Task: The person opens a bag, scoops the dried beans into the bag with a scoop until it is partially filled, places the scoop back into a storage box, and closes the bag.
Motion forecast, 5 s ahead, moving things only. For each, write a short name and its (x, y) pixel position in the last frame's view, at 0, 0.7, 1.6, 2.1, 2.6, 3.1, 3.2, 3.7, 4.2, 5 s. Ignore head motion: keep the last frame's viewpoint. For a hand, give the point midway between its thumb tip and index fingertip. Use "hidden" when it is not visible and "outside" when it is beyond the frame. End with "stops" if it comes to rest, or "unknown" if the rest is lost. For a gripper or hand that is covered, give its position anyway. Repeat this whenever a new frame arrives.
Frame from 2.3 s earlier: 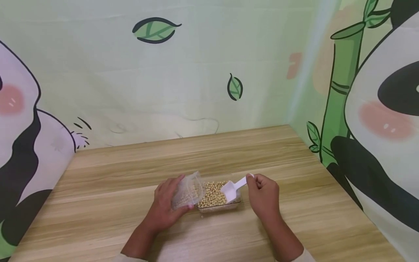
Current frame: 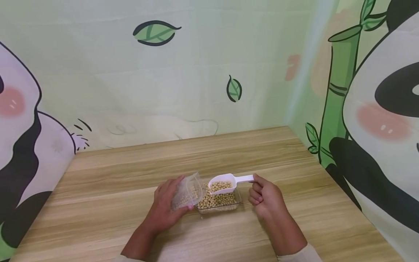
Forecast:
white plastic scoop: (228, 183) (212, 183) (229, 175) (235, 181) (230, 183) (232, 188) (232, 188) (229, 190) (228, 190) (225, 186)
right hand: (247, 173) (233, 178) (243, 171) (236, 174) (227, 183) (240, 179) (241, 178) (243, 180) stops

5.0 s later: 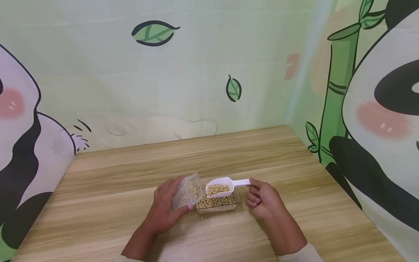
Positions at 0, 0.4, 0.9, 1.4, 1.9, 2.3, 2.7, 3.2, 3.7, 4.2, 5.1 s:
white plastic scoop: (225, 186) (224, 184) (213, 183) (207, 185) (212, 182) (230, 176) (232, 185) (228, 188) (231, 190) (227, 192) (226, 189)
right hand: (245, 177) (244, 175) (238, 176) (232, 183) (230, 178) (244, 169) (232, 178) (229, 184) (241, 180) stops

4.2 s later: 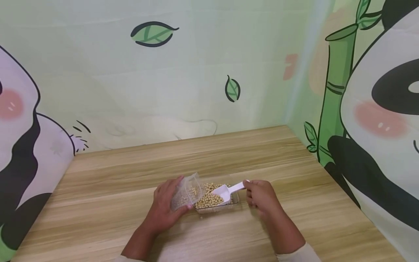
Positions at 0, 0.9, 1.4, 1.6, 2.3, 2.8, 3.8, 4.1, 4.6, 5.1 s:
white plastic scoop: (227, 191) (225, 189) (226, 183) (225, 180) (210, 184) (216, 181) (228, 187) (229, 190) (227, 192) (224, 193)
right hand: (240, 181) (242, 180) (246, 174) (246, 172) (229, 179) (233, 176) (228, 183) (238, 181) stops

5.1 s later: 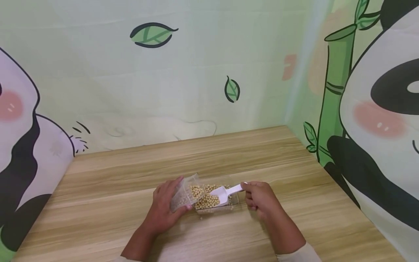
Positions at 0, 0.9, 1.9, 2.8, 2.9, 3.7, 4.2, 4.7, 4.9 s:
white plastic scoop: (224, 194) (223, 192) (214, 184) (214, 178) (217, 176) (227, 184) (229, 191) (225, 193) (224, 193)
right hand: (238, 182) (239, 181) (238, 177) (233, 175) (236, 173) (226, 182) (237, 181) stops

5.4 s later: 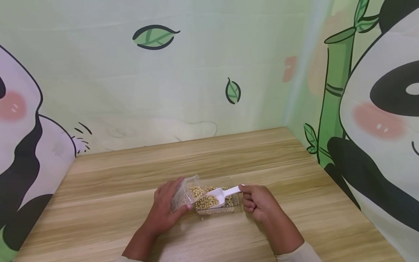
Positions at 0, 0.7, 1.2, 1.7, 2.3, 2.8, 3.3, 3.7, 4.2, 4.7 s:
white plastic scoop: (221, 195) (224, 190) (227, 182) (211, 183) (206, 186) (232, 180) (229, 187) (229, 192) (223, 194) (219, 196)
right hand: (237, 183) (242, 180) (247, 174) (239, 181) (224, 182) (242, 173) (228, 184) (237, 180) (234, 181) (235, 185)

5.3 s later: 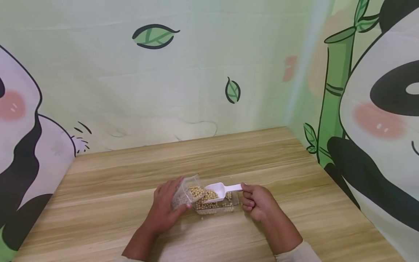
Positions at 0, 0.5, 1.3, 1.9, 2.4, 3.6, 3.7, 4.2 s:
white plastic scoop: (220, 191) (225, 184) (208, 186) (206, 186) (232, 180) (220, 195) (218, 197) (215, 197)
right hand: (238, 182) (244, 177) (234, 182) (225, 182) (240, 174) (232, 184) (232, 185) (234, 186)

